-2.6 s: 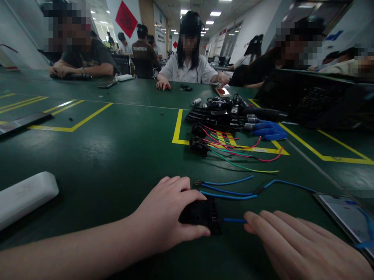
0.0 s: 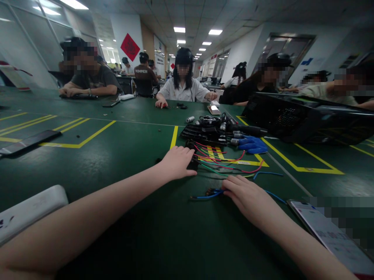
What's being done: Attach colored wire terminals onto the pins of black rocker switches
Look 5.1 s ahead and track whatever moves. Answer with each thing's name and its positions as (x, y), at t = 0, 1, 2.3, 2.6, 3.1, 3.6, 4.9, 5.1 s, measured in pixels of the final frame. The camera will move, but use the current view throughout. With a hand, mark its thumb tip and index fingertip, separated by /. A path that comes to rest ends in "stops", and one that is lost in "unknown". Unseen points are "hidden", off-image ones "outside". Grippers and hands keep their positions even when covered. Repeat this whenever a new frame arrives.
black rocker switch with red and green wires: (192, 163) (182, 232) (188, 223) stops
bunch of blue wires: (237, 188) (239, 174) (241, 170) stops
red wire with brass terminal: (224, 160) (237, 220) (237, 219) (235, 217) (239, 210) (239, 210) (237, 211) (243, 208)
red wire: (237, 170) (257, 229) (258, 231) (257, 228) (256, 228) (257, 231) stops
left hand: (194, 165)/(194, 155) (191, 258)/(189, 218) (191, 242)/(194, 213) (185, 240)/(188, 215) (186, 242)/(190, 214) (184, 235)/(193, 213) stops
right hand: (219, 195)/(218, 187) (228, 177)/(228, 168) (247, 195)/(239, 187) (209, 213)/(206, 224) (226, 213)/(207, 216) (225, 211)/(211, 221) (219, 209)/(215, 225) (229, 210)/(212, 219)

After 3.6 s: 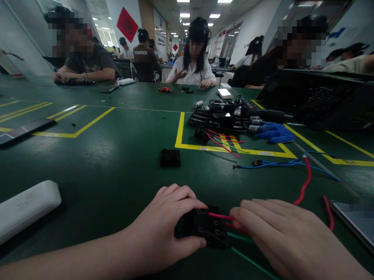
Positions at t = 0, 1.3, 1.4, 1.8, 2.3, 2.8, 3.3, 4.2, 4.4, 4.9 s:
right hand: (258, 219)/(236, 229) (245, 213)/(239, 233) (264, 219)/(238, 227) (240, 218)/(237, 235) (264, 217)/(241, 230) (251, 214)/(241, 233) (243, 218)/(240, 238) (253, 214)/(244, 232) (259, 217)/(242, 230) (254, 215)/(247, 235)

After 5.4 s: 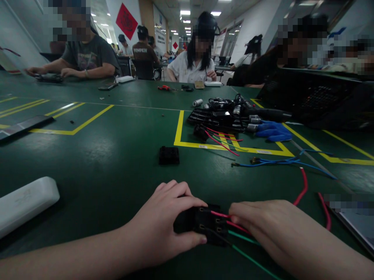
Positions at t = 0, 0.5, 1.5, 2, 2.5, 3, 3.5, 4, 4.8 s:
red wire with brass terminal: (269, 215) (275, 211) (269, 217) (270, 215) (272, 211) (267, 218) (273, 210) (276, 209) (280, 212)
right hand: (241, 215)/(238, 234) (258, 215)/(241, 228) (241, 215)/(243, 238) (246, 214)/(243, 235) (255, 214)/(244, 229) (236, 216)/(242, 239) (256, 212)/(242, 227) (254, 209)/(239, 220) (263, 216)/(241, 229)

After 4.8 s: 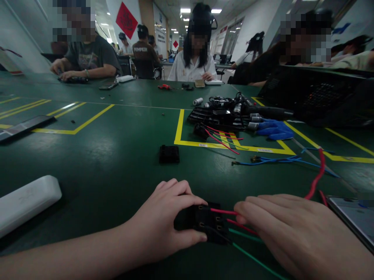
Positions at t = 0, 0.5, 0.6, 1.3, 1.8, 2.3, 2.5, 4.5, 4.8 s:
red wire with brass terminal: (279, 210) (266, 216) (269, 210) (270, 216) (282, 194) (258, 205) stops
red wire: (292, 240) (294, 240) (293, 240) (289, 240) (288, 242) (290, 242) (289, 237) (294, 224) (288, 224)
right hand: (262, 214)/(240, 227) (236, 214)/(245, 236) (242, 207)/(246, 230) (245, 217)/(243, 235) (262, 191)/(258, 207) (243, 193)/(221, 187) (241, 219)/(243, 233) (259, 223)/(247, 234) (255, 220)/(249, 234)

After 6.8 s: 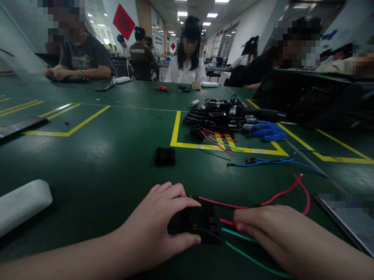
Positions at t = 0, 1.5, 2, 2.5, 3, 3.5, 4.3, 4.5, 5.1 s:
red wire: (279, 226) (281, 225) (284, 224) (289, 222) (282, 224) stops

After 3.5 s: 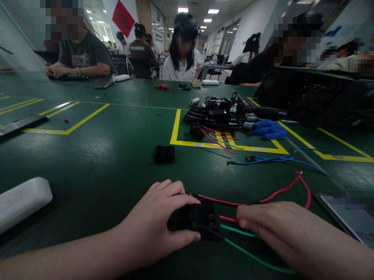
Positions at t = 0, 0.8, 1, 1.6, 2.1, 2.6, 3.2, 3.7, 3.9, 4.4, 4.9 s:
red wire: (280, 221) (282, 221) (282, 221) (282, 220) (275, 227) (276, 224) (267, 220) stops

